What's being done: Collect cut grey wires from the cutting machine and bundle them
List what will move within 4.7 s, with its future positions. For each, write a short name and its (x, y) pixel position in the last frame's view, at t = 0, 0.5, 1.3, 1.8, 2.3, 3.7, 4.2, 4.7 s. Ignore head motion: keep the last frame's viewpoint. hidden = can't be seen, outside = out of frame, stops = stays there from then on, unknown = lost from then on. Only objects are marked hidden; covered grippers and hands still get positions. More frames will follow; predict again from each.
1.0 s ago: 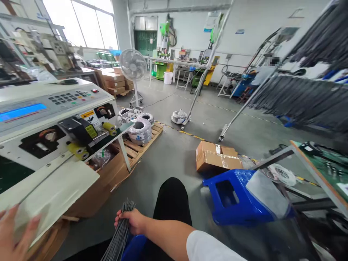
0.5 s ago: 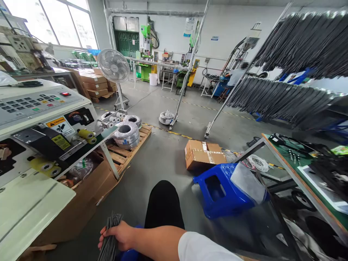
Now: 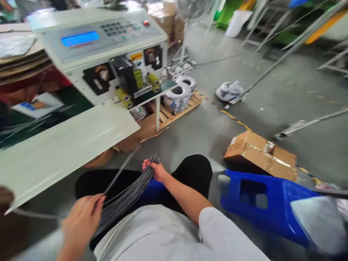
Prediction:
bundle of grey wires: (126, 197) (123, 200) (120, 202) (121, 203) (120, 201) (121, 198) (124, 204) (132, 194)
single grey wire: (86, 181) (84, 215) hidden hidden hidden hidden hidden hidden
single grey wire: hidden (91, 135) (91, 135) (55, 161) (80, 167) (78, 222) hidden hidden
single grey wire: hidden hidden hidden hidden hidden (70, 161) (70, 161) (78, 143)

